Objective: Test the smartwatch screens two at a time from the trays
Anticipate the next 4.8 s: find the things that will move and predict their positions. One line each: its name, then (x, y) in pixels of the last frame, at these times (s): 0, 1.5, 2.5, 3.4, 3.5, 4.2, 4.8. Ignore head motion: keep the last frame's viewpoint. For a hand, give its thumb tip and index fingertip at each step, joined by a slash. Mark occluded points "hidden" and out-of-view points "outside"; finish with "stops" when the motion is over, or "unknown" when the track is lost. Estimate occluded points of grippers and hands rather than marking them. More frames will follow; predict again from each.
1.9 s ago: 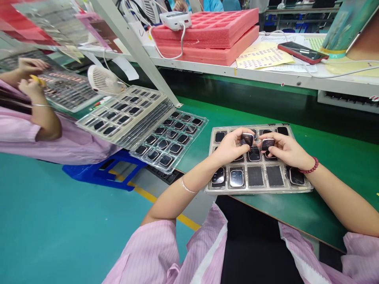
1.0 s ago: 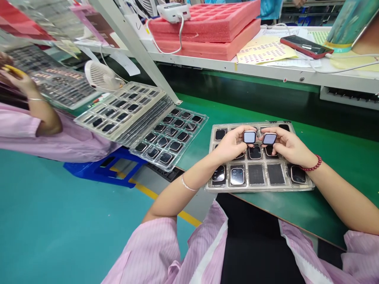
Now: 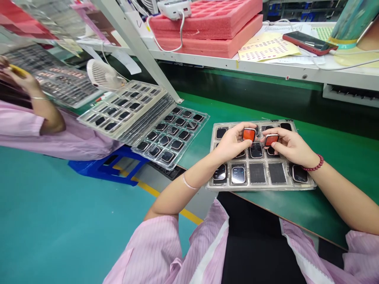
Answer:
right hand: (269, 146)/(261, 135) (267, 145)/(263, 140) (269, 148)/(262, 135) (268, 147)/(266, 143) (268, 146)/(267, 142) (272, 148)/(264, 136) (269, 148)/(261, 136)

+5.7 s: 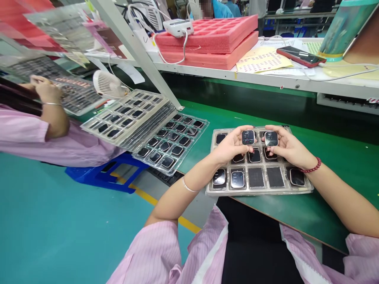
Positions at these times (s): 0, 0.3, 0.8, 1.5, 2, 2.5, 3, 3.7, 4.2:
square smartwatch: (248, 137) (243, 128) (252, 140) (251, 143) (252, 143) (250, 144) (251, 142) (265, 187) (256, 227)
square smartwatch: (271, 139) (279, 132) (272, 139) (273, 144) (272, 145) (271, 145) (272, 144) (270, 147) (283, 161)
left hand: (254, 149)/(254, 129) (238, 122)/(255, 133) (253, 150)/(255, 132) (253, 148)/(258, 135) (252, 149)/(257, 136) (254, 146)/(256, 138) (252, 147)/(257, 137) (250, 200)/(274, 181) (241, 232)/(277, 220)
right hand: (266, 149)/(264, 128) (287, 122)/(267, 136) (267, 150)/(264, 134) (266, 151)/(263, 142) (266, 152)/(263, 142) (266, 150)/(262, 142) (266, 152)/(263, 143) (266, 152)/(262, 140) (294, 164)/(270, 152)

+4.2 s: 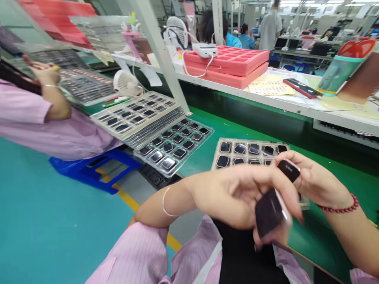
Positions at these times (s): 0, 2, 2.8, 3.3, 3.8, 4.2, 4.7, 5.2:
square smartwatch: (272, 215) (254, 153) (253, 146) (253, 146) (258, 148) (259, 150) (259, 151) (256, 149)
square smartwatch: (288, 170) (305, 166) (271, 152) (271, 151) (270, 151) stops
left hand: (258, 219)/(289, 209) (259, 173)/(266, 147) (257, 155)/(260, 145) (258, 152)/(261, 141) (262, 150)/(262, 138) (263, 152)/(262, 142) (263, 152)/(262, 144) (259, 151)/(261, 143)
right hand: (298, 173)/(276, 162) (295, 174)/(284, 148) (270, 157)/(265, 146) (269, 157)/(265, 143) (273, 152)/(267, 145) (271, 154)/(265, 147) (270, 155)/(264, 149) (269, 155)/(263, 146)

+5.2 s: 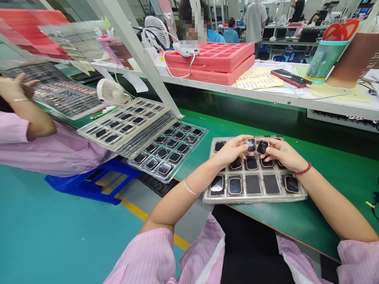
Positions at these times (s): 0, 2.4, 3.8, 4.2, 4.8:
square smartwatch: (250, 145) (178, 143) (182, 147) stops
square smartwatch: (262, 147) (188, 135) (190, 137) stops
clear plastic tray of smartwatches: (253, 166) (162, 145) (168, 145) stops
square smartwatch: hidden (221, 148) (221, 148) (221, 147) (240, 148)
left hand: (252, 147)/(254, 139) (143, 156)/(146, 156) (160, 165)/(161, 165) (221, 150)/(221, 144) (244, 149)/(247, 143)

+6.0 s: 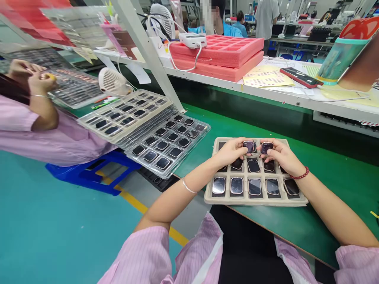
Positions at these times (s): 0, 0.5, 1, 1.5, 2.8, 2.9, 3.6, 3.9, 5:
square smartwatch: (267, 148) (268, 151) (266, 152) (266, 151) (263, 155) (265, 154) (264, 151) (266, 153) (264, 149)
right hand: (264, 151)/(260, 143) (262, 154)/(260, 146) (260, 154)/(259, 149) (260, 154)/(259, 149) (260, 156)/(255, 150) (262, 150)/(256, 150) (261, 157)/(257, 147) (261, 155)/(258, 150) (263, 157)/(257, 146)

